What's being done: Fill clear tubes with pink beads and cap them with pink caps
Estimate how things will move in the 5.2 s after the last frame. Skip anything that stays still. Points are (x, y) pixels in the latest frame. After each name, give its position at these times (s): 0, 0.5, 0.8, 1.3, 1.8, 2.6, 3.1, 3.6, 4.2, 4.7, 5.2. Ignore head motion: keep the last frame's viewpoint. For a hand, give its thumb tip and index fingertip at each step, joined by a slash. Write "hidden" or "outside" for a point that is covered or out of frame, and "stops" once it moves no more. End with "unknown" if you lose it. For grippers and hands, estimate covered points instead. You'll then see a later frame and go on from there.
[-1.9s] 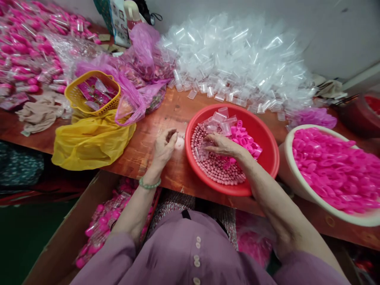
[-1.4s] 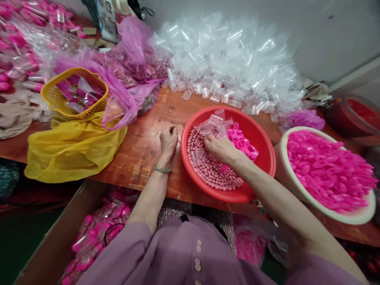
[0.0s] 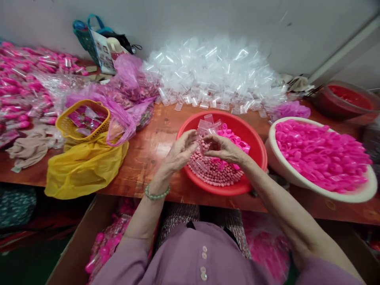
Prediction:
clear plastic tube: (201, 145) (209, 151) (209, 149) (206, 148) (205, 152) (208, 147) (206, 147) (206, 147) (207, 147) (204, 149) (202, 150)
pink cap: hidden hidden hidden hidden (217, 151) (218, 146) (213, 144) (213, 143) (222, 143) (211, 144) (209, 146)
left hand: (200, 146)/(200, 133) (215, 157)/(216, 156) (215, 155)/(211, 157) (213, 156)/(209, 153) (211, 161)/(210, 147) (216, 148)/(211, 147) (221, 152)/(217, 151) (219, 152)/(215, 152) (218, 150)/(215, 151) (219, 153)/(216, 154) (218, 151)/(211, 154)
right hand: (204, 153)/(202, 142) (211, 158)/(204, 148) (211, 156)/(205, 143) (208, 156)/(218, 149) (220, 159)/(216, 158) (218, 150)/(217, 145) (218, 146)/(214, 143) (218, 145)/(217, 142) (227, 145)/(224, 142) (216, 147)/(214, 146) (214, 147)/(211, 147)

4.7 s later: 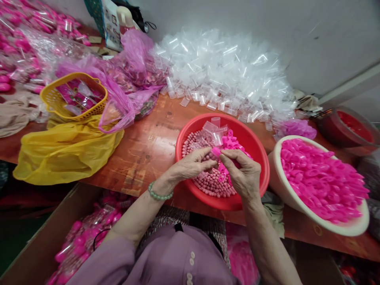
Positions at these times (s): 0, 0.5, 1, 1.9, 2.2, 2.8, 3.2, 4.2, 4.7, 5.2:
clear plastic tube: (208, 157) (207, 157) (208, 156) (208, 153) (206, 153) (206, 157) (205, 153) (205, 151) (125, 218) hidden
pink cap: (216, 152) (214, 153) (216, 153) (216, 145) (214, 146) (213, 152) (211, 147) (206, 139) (134, 207) hidden
clear plastic tube: hidden hidden hidden hidden hidden hidden hidden hidden (197, 170) (206, 164)
left hand: (224, 164)/(220, 163) (224, 162)/(215, 163) (222, 153)/(217, 160) (224, 161)/(217, 157) (225, 161)/(218, 155) (222, 164)/(216, 162) (223, 158)/(214, 157) (204, 131)/(210, 139) (138, 198)/(143, 195) (114, 221)/(113, 224)
right hand: (221, 156)/(220, 154) (219, 155)/(216, 155) (225, 158)/(228, 144) (216, 147)/(220, 144) (214, 149)/(217, 146) (214, 158)/(213, 154) (203, 163)/(211, 140) (196, 153)/(198, 134) (202, 170)/(196, 160) (207, 163)/(207, 162)

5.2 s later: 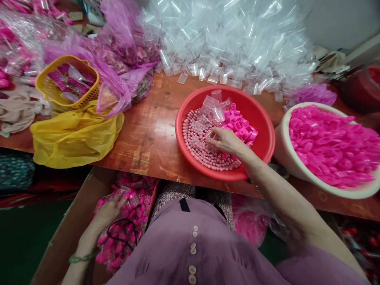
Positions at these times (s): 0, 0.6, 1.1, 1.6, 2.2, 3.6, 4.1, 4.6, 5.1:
clear plastic tube: (208, 141) (208, 152) (208, 151) (212, 133) (209, 134) (205, 126) (201, 123) (204, 124) (204, 124)
pink cap: hidden hidden hidden hidden hidden (226, 119) (212, 131) (214, 135) (216, 128)
left hand: (129, 197)/(129, 200) (200, 166)/(206, 153) (211, 161)/(210, 138) (215, 141)/(217, 136) (218, 137)/(217, 133) (217, 134)/(212, 121) (215, 122)/(207, 121) (219, 128)/(212, 123) (220, 128)/(212, 126)
right hand: (209, 141)/(209, 140) (207, 154)/(211, 155) (206, 150)/(209, 150) unknown

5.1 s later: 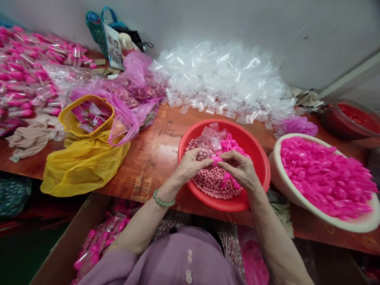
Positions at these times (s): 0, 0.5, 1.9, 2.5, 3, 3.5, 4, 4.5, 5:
pink cap: (216, 160) (215, 160) (223, 156) (214, 150) (213, 151) (215, 153) (219, 155) (214, 147) (209, 148)
left hand: (219, 161)/(212, 156) (217, 158)/(209, 158) (217, 172)/(217, 165) (214, 177)/(215, 165) (215, 172)/(213, 162) (217, 168)/(213, 163) (217, 167)/(214, 162) (217, 166)/(218, 156) (215, 164)/(211, 162)
right hand: (218, 164)/(219, 160) (214, 164)/(216, 162) (225, 157)/(223, 151) (215, 151)/(215, 145) (214, 153)/(213, 148) (216, 153)/(211, 152) (223, 153)/(218, 152) (213, 150)/(216, 145) (209, 149)/(212, 146)

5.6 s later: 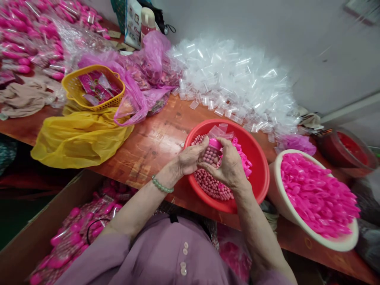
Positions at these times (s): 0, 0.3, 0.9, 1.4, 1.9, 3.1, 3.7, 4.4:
left hand: (210, 134)/(222, 152) (212, 135)/(224, 150) (210, 134)/(222, 150) (211, 141)/(213, 148) (213, 128)/(220, 143) (199, 178)/(196, 165) (200, 177)/(200, 179) (197, 179)/(198, 177)
right hand: (201, 162)/(213, 138) (204, 160)/(214, 138) (203, 161)/(213, 139) (203, 162)/(210, 140) (205, 158)/(209, 132) (196, 167)/(197, 167) (210, 175)/(205, 171) (212, 183)/(208, 179)

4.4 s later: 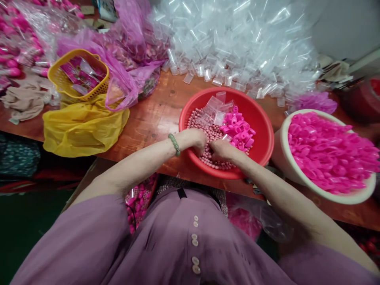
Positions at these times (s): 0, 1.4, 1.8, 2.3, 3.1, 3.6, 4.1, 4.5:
clear plastic tube: (208, 149) (213, 127) (216, 126) (216, 127) (215, 122) (217, 119) (215, 121) (212, 121)
left hand: (197, 153)/(198, 152) (212, 134)/(214, 118) (219, 133)/(219, 127) (221, 137)/(218, 133) (223, 134)/(215, 131) (220, 132)/(218, 125) (218, 135)/(216, 129) (216, 129)/(214, 124)
right hand: (214, 157)/(210, 153) (209, 138)/(211, 130) (210, 136)/(214, 117) (210, 137)/(216, 126) (210, 135)/(222, 129) (219, 124)/(224, 122) (212, 131)/(222, 130) (221, 134)/(224, 134)

